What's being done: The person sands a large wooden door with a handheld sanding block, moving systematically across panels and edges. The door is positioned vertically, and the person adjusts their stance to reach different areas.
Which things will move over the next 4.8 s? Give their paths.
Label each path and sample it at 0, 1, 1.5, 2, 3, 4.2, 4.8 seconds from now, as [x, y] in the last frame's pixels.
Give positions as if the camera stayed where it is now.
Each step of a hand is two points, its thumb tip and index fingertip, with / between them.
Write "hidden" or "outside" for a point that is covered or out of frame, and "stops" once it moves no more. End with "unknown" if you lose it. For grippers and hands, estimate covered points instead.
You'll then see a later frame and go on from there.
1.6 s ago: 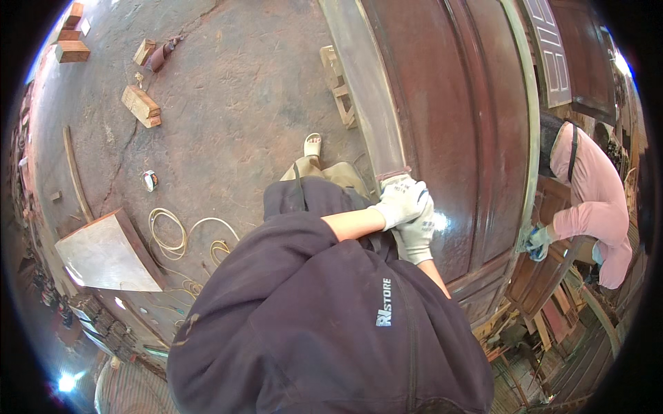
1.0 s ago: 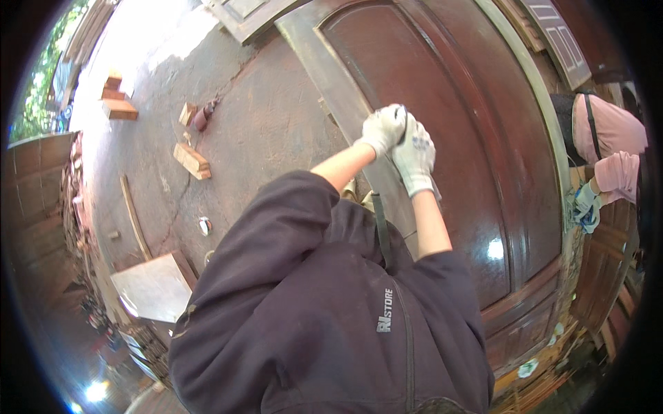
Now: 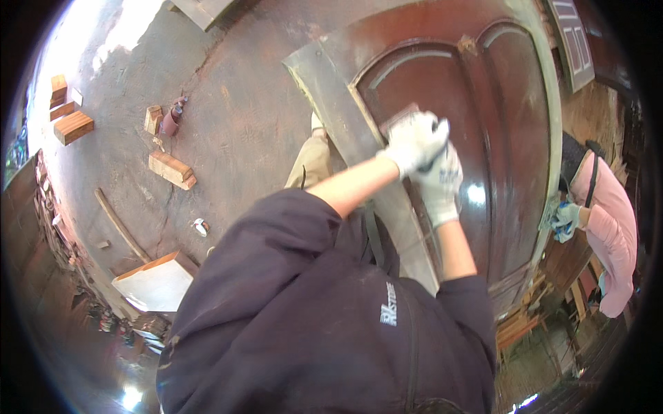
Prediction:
corded handheld sheet sander: [420, 147] [420, 140] [420, 152] [462, 257] [392, 98] [420, 121] [437, 92]
left hand: [446, 124]/[434, 132] [435, 107]/[425, 113] [436, 98]/[424, 102] [484, 255]/[481, 248] [385, 36]/[388, 41] [425, 79]/[419, 78] [452, 56]/[440, 58]
right hand: [410, 160]/[437, 135] [399, 139]/[426, 118] [408, 138]/[440, 128] [456, 259]/[472, 257] [386, 82]/[393, 77] [397, 108]/[414, 93] [415, 79]/[437, 65]

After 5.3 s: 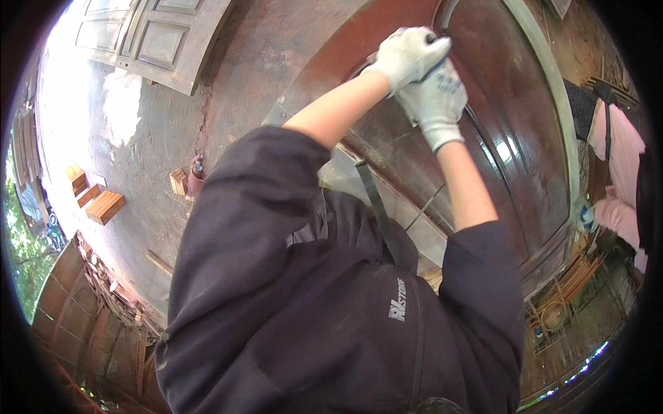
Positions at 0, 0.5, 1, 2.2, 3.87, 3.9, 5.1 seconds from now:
corded handheld sheet sander: [420, 78] [374, 114] [427, 79] [365, 105] [463, 242] [464, 243] [474, 263]
left hand: [446, 47]/[432, 46] [347, 48]/[351, 52] [415, 9]/[416, 21] [355, 45]/[355, 55] [489, 222]/[480, 219] [489, 226]/[480, 220] [496, 252]/[488, 246]
right hand: [396, 70]/[424, 57] [354, 95]/[367, 84] [401, 61]/[419, 47] [373, 143]/[386, 125] [453, 260]/[451, 256] [453, 262]/[452, 258] [461, 279]/[461, 275]

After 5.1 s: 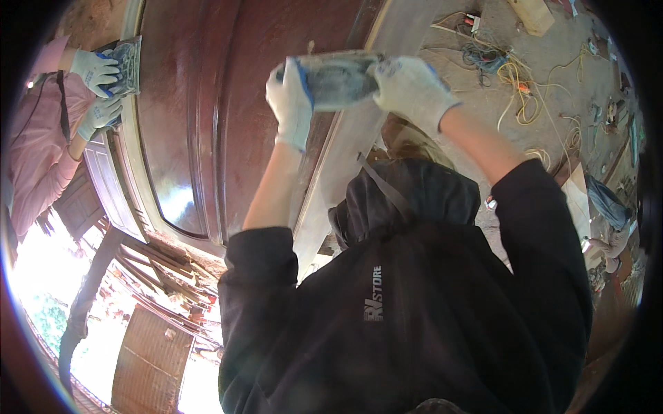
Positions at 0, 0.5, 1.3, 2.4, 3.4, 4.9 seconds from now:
corded handheld sheet sander: [336, 81] [330, 25] [338, 27] [303, 224] [298, 125] [283, 147]
left hand: [286, 59]/[296, 65] [274, 8]/[285, 23] [284, 17]/[286, 25] [274, 230]/[280, 225] [257, 141]/[270, 136] [264, 161]/[261, 162]
right hand: [380, 86]/[380, 79] [372, 17]/[369, 9] [383, 16]/[372, 8] [321, 222]/[323, 217] [321, 110]/[308, 98] [318, 120]/[288, 111]

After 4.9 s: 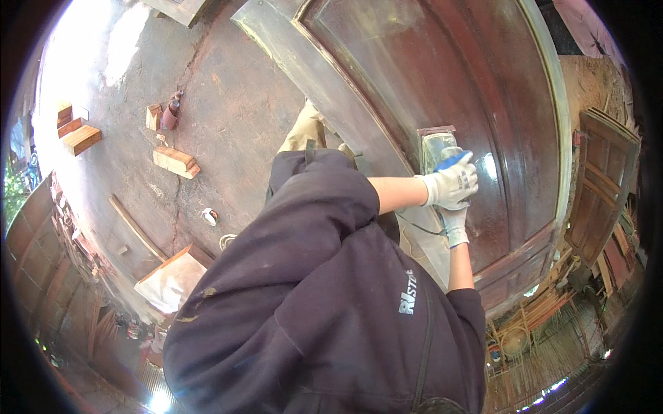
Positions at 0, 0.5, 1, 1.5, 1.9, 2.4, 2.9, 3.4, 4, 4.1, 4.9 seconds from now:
corded handheld sheet sander: [442, 166] [379, 37] [374, 30] [440, 135] [385, 51] outside [386, 27] [356, 15] outside [393, 1] outside
left hand: [469, 197]/[467, 184] [409, 53]/[408, 44] [415, 26]/[408, 14] [481, 135]/[482, 116] [418, 42]/[413, 31] outside outside outside outside outside outside
right hand: [433, 193]/[450, 176] [378, 77]/[395, 64] [366, 51]/[387, 46] [432, 145]/[449, 141] [371, 83]/[400, 75] [391, 22]/[412, 22] [389, 53]/[411, 37] [360, 45]/[388, 26] [402, 12]/[419, 9] [390, 19]/[412, 13] [399, 18]/[420, 8]

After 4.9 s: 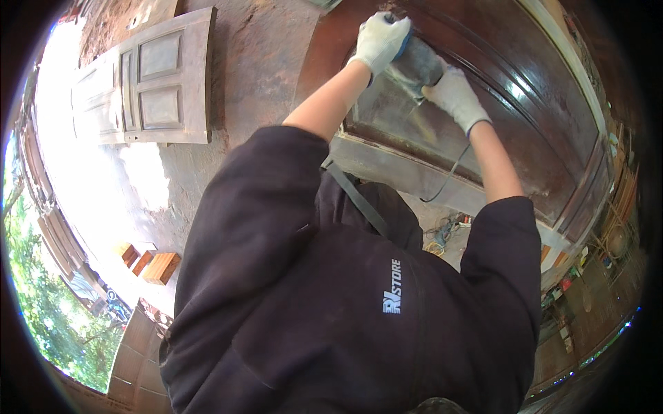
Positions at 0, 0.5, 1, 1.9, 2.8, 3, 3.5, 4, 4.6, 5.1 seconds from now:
corded handheld sheet sander: [412, 62] [398, 111] [396, 123] [407, 62] [403, 47] [451, 77] [487, 104] [404, 45] [491, 104] [445, 58]
left hand: [404, 22]/[393, 29] [375, 74]/[369, 82] [371, 92]/[367, 97] [406, 22]/[396, 25] [404, 11]/[394, 19] [447, 42]/[436, 44] [499, 79]/[494, 85] [386, 15]/[390, 24] [493, 76]/[485, 82] [435, 25]/[430, 33]
right hand: [425, 87]/[431, 58] [420, 124]/[415, 88] [417, 133]/[411, 100] [423, 92]/[426, 66] [425, 74]/[434, 34] [444, 88]/[462, 58] [490, 111]/[501, 82] [386, 45]/[395, 20] [499, 126]/[500, 88] [467, 88]/[466, 55]

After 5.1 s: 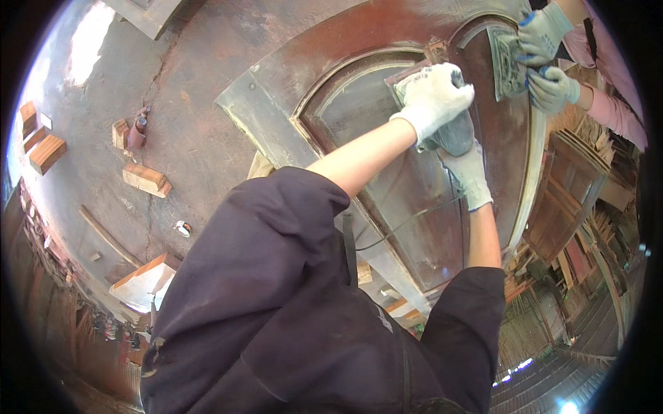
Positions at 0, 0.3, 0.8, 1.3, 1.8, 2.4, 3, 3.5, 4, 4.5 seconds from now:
corded handheld sheet sander: [443, 119] [445, 137] [441, 123] [441, 124] [405, 174] [390, 162] [391, 149] [374, 153] [359, 156] [369, 161]
left hand: [468, 93]/[454, 94] [472, 109]/[458, 110] [467, 93]/[452, 94] [470, 97]/[455, 94] [438, 154]/[423, 151] [422, 139]/[407, 135] [418, 128]/[403, 124] [396, 133]/[382, 128] [379, 132]/[363, 127] [392, 135]/[376, 130]
right hand: [437, 154]/[457, 128] [441, 169]/[460, 143] [434, 156]/[455, 128] [434, 157]/[456, 135] [395, 196]/[420, 169] [381, 185]/[408, 159] [381, 176]/[406, 149] [369, 180]/[395, 144] [359, 190]/[388, 147] [363, 189]/[390, 153]

